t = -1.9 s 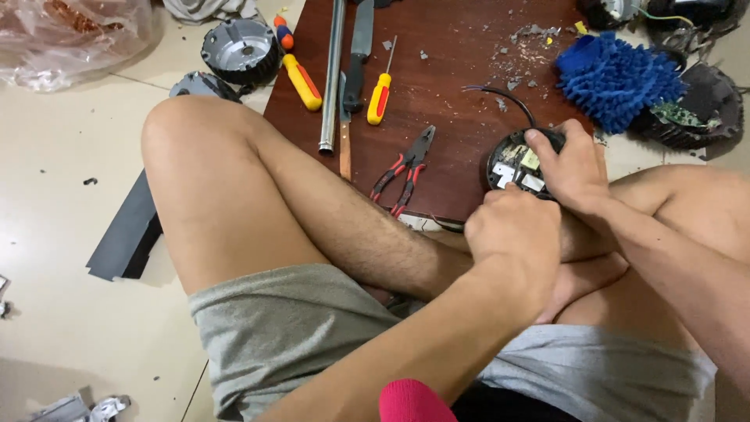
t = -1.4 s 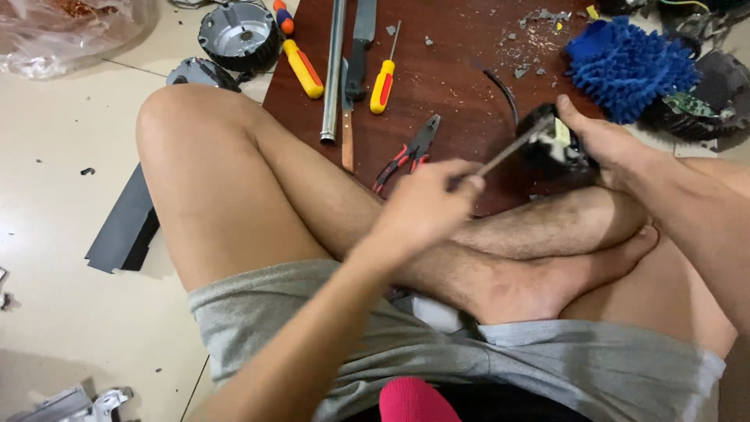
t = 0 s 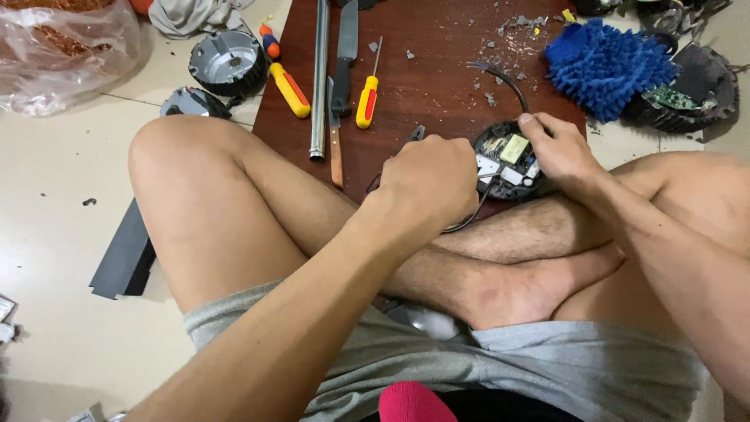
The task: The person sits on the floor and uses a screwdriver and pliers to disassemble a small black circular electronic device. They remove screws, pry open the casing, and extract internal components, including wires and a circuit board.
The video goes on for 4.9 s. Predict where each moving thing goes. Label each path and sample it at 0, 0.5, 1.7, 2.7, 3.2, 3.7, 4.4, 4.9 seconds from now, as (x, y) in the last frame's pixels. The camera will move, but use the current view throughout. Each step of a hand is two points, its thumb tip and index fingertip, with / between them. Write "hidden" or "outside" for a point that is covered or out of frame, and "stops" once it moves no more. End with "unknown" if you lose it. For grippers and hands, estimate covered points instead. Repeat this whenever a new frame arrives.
round black electronic device with circuit board and cables: (509, 162) (521, 168) (516, 160) (518, 159) (518, 171) (513, 177) (508, 173) (507, 173)
blue-handled flathead screwdriver: (480, 176) hidden (503, 187) (505, 182) (505, 189) (504, 203) (503, 220) hidden
left hand: (457, 177)/(452, 182) (488, 161)/(489, 174) (504, 214)/(502, 203) (492, 194)/(501, 206) (482, 202)/(481, 210) (482, 204)/(476, 204) (481, 273)/(489, 223) (475, 192)/(471, 194)
right hand: (517, 116)/(519, 122) (503, 117)/(506, 123) (529, 112)/(537, 120) (566, 91)/(572, 134) (495, 118)/(502, 123) (488, 128)/(490, 137) (512, 125)/(507, 137) (489, 120)/(498, 134)

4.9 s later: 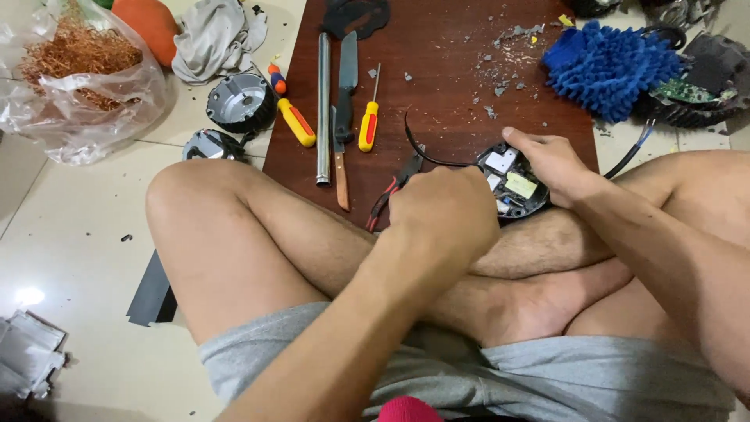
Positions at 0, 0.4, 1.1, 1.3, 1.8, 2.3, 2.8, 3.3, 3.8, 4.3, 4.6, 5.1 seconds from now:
round black electronic device with circuit board and cables: (511, 182) (538, 201) (516, 181) (511, 177) (514, 183) (510, 182) (511, 181) (509, 179) (510, 179) (516, 179) (505, 179) (515, 187)
blue-handled flathead screwdriver: hidden hidden (490, 227) (489, 229) (462, 235) (481, 210) (450, 210) (463, 205) (483, 194) (485, 197) (486, 199) hidden
left hand: (464, 210)/(463, 211) (513, 185)/(499, 186) (479, 268)/(477, 228) (483, 281)/(478, 233) (460, 247)/(458, 236) (474, 249)/(468, 234) (438, 228)/(450, 214) (450, 217)/(460, 211) (456, 224)/(466, 213) (480, 191)/(467, 192) (465, 201)/(472, 203) (490, 197)/(489, 200)
right hand: (486, 131)/(499, 142) (493, 135)/(498, 146) (512, 133)/(510, 144) (510, 128)/(509, 141) (491, 134)/(505, 143) (484, 135)/(497, 145) (523, 117)/(532, 143) (529, 123)/(514, 139) (527, 122)/(536, 140) (527, 129)/(534, 146) (524, 130)/(528, 146) (518, 146)/(522, 165)

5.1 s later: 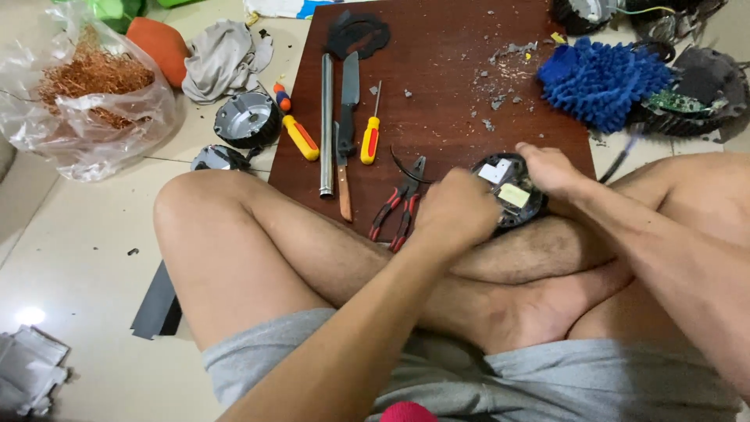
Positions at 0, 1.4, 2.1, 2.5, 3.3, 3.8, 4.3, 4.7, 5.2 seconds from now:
round black electronic device with circuit board and cables: (509, 190) (494, 186) (504, 167) (495, 182) (494, 196) (485, 196) (495, 186) (493, 197) (487, 194)
blue-handled flathead screwdriver: hidden (454, 213) (448, 202) (429, 207) (438, 216) (443, 221) (439, 222) (434, 216) (428, 209)
left hand: (481, 200)/(481, 203) (449, 224)/(457, 212) (431, 210)/(440, 214) (416, 222)/(423, 228) (426, 208)/(443, 222) (452, 268)/(450, 274) (435, 240)/(436, 235) (439, 228)/(442, 236) (405, 220)/(414, 224)
right hand: (510, 150)/(515, 168) (495, 177)/(521, 155) (486, 181)/(516, 129) (487, 199)/(500, 148) (461, 151)/(471, 172) (463, 155)/(469, 162) (478, 141)/(484, 151) (462, 154)/(470, 173) (472, 148)/(484, 166)

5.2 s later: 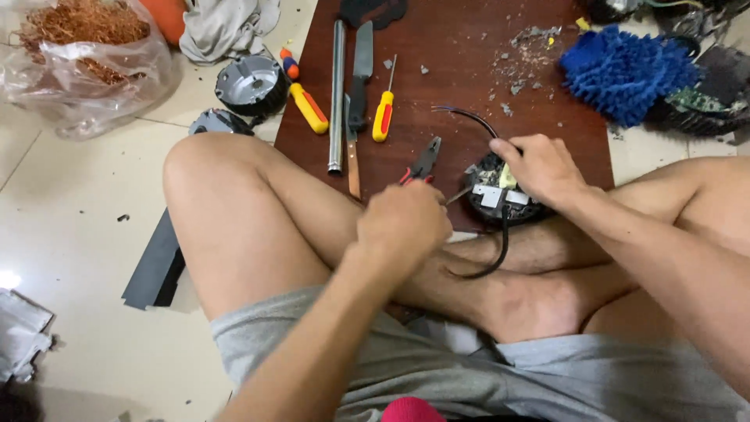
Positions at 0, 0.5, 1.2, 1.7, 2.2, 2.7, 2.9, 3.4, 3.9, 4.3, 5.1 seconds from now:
round black electronic device with circuit board and cables: (504, 191) (498, 197) (502, 176) (524, 55) (537, 125) (526, 165) (527, 165) (530, 170) (535, 166) (532, 170) (517, 147)
blue-handled flathead screwdriver: (451, 200) (470, 215) (431, 148) (403, 142) (436, 164) (474, 195) (479, 192) (474, 207) (461, 178) (509, 175) hidden
left hand: (429, 210)/(434, 215) (464, 246)/(453, 220) (415, 160)/(423, 154) (390, 149)/(407, 159) (426, 191)/(429, 168) (457, 210)/(476, 205) (464, 211)/(472, 212) (461, 213)/(471, 208) (440, 179)/(453, 173) (484, 183)/(482, 187) (546, 204)/(532, 178)
right hand: (494, 144)/(503, 163) (486, 153)/(496, 171) (498, 172)/(529, 162) (538, 75)/(541, 35) (547, 123)/(561, 106) (528, 170)/(540, 128) (533, 171)/(541, 130) (531, 171)/(535, 129) (533, 125)/(541, 134) (538, 119)/(545, 132) (523, 129)/(516, 145)

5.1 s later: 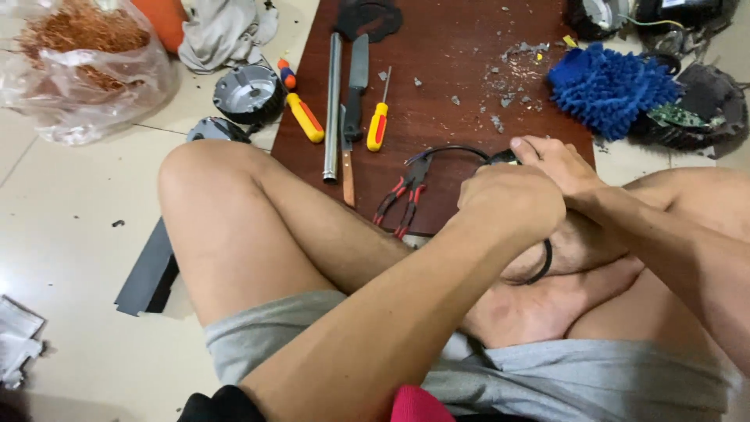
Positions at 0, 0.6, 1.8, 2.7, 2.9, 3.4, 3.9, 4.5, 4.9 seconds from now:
round black electronic device with circuit board and cables: (506, 162) (510, 188) (512, 183) (497, 181) (503, 180) (508, 170) (520, 158) (500, 199) (495, 205)
blue-handled flathead screwdriver: hidden hidden (484, 197) (468, 191) (472, 196) (475, 183) (387, 157) stops
pliers with red and black handles: (407, 190) (407, 190) (407, 190) (407, 190) (407, 190) (407, 190) (407, 190) (440, 178) (464, 137)
left hand: (533, 219)/(520, 192) (542, 271)/(505, 223) (468, 218)/(482, 202) (454, 194)/(466, 192) (456, 202)/(473, 199) (457, 199)/(470, 187) (416, 199)/(387, 175) (392, 186)/(389, 177) (388, 175)/(422, 110)
right hand: (512, 144)/(506, 159) (524, 145)/(521, 154) (502, 175)/(527, 153) (503, 150)/(514, 158) (508, 145)/(511, 152) (511, 165)/(530, 163) (535, 147)/(558, 141) (508, 166)/(523, 182) (502, 176)/(515, 186)

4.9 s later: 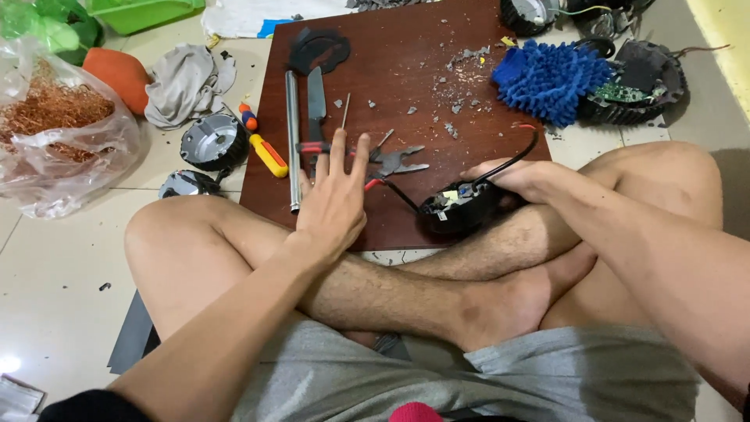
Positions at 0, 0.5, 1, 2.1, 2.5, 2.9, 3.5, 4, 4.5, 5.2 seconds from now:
round black electronic device with circuit board and cables: (458, 207) (464, 206) (459, 211) (457, 213) (454, 213) (450, 213) (459, 209) (475, 199) (480, 174) (492, 158)
pliers with red and black handles: (366, 163) (382, 198) (387, 201) (385, 204) (379, 205) (396, 189) (422, 192) (404, 216) (432, 204) (504, 202)
left hand: (340, 200)/(359, 135) (370, 214)/(386, 172) (381, 221)/(391, 177) (393, 220)/(391, 177) (392, 221)/(388, 181) (392, 203)/(398, 161) (412, 186)/(404, 177) (428, 212)/(414, 222) (430, 211)/(437, 225) (486, 201)/(522, 195)
right hand: (457, 180)/(474, 187) (471, 162)/(497, 164) (450, 223)/(459, 174) (460, 190)/(468, 193) (456, 198)/(459, 189) (459, 199)/(464, 191) (468, 160)/(487, 178) (489, 146)/(498, 164) (520, 122)/(512, 137) (538, 123)/(522, 126)

